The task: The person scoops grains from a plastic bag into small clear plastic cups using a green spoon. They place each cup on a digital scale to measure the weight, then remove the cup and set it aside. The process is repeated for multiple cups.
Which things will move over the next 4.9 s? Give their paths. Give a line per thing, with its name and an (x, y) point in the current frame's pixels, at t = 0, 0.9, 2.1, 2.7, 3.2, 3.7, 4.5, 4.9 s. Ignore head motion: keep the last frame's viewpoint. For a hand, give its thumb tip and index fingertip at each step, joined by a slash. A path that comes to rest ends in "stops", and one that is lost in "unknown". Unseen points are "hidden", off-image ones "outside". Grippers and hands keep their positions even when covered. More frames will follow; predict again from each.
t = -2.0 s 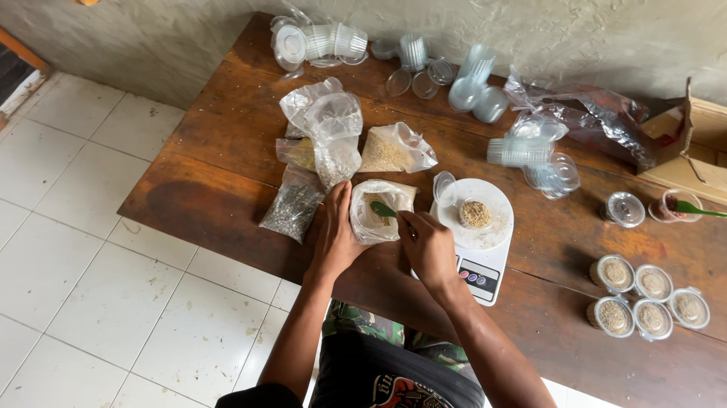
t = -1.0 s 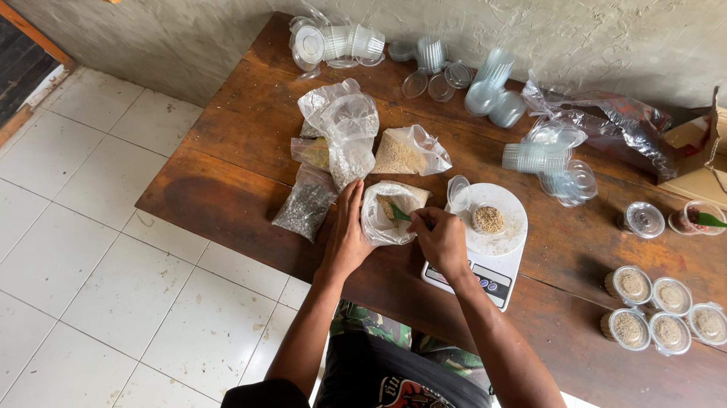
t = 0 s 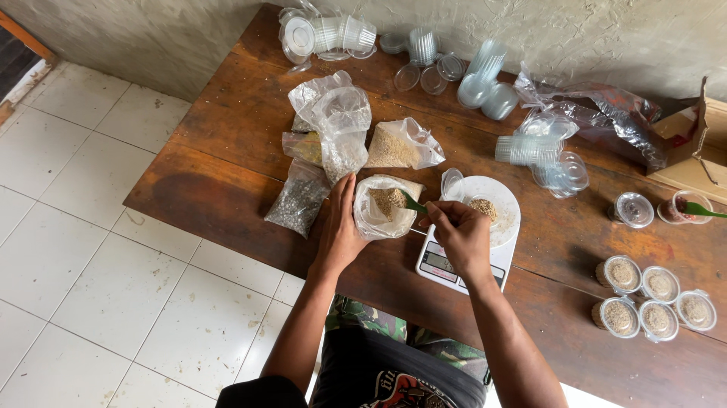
green plastic spoon: (411, 203) (509, 213) (525, 206) (406, 203) (400, 196) (394, 210) (403, 208) (402, 208)
right hand: (428, 209)/(423, 210) (532, 222)/(527, 222) (545, 219)/(540, 219) (420, 208)/(422, 208) (408, 222)/(410, 218) (408, 214)/(403, 212) (418, 208)/(414, 210) (415, 208)/(412, 209)

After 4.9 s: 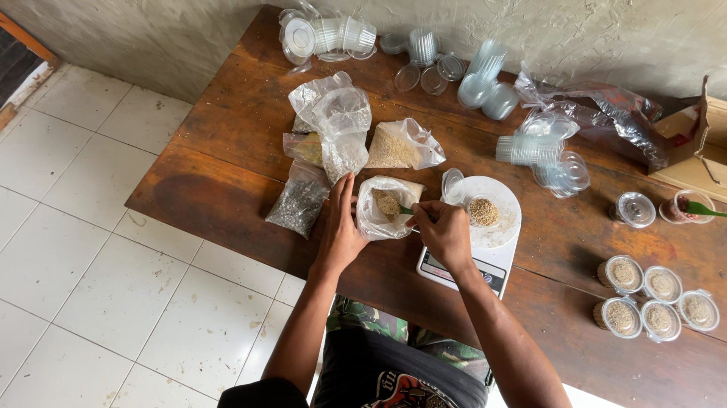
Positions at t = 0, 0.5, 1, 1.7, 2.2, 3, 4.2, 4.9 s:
green plastic spoon: (402, 209) (406, 205) (446, 198) (504, 217) (503, 213) (509, 204) (503, 200) (391, 211)
right hand: (415, 208)/(412, 209) (421, 207)/(417, 207) (464, 202)/(457, 203) (527, 223)/(522, 224) (524, 223)/(520, 218) (528, 218)/(527, 212) (525, 219)/(524, 214) (408, 215)/(406, 219)

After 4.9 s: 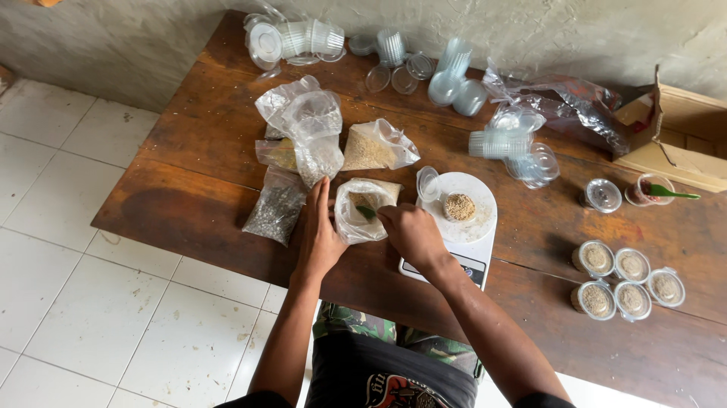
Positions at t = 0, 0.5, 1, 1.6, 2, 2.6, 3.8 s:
green plastic spoon: (369, 213) (381, 206) (461, 198) (487, 199) (486, 197) (416, 204) (375, 210)
left hand: (364, 228)/(326, 179) (361, 229)/(324, 179) (360, 228)/(326, 179) (362, 230)/(328, 180) (363, 230)/(327, 179) (367, 233)/(326, 178) (360, 263)/(310, 190)
right hand: (386, 216)/(384, 221) (394, 209)/(393, 209) (482, 207)/(478, 207) (506, 214)/(504, 210) (503, 215)/(498, 210) (440, 217)/(439, 210) (407, 199)/(419, 165)

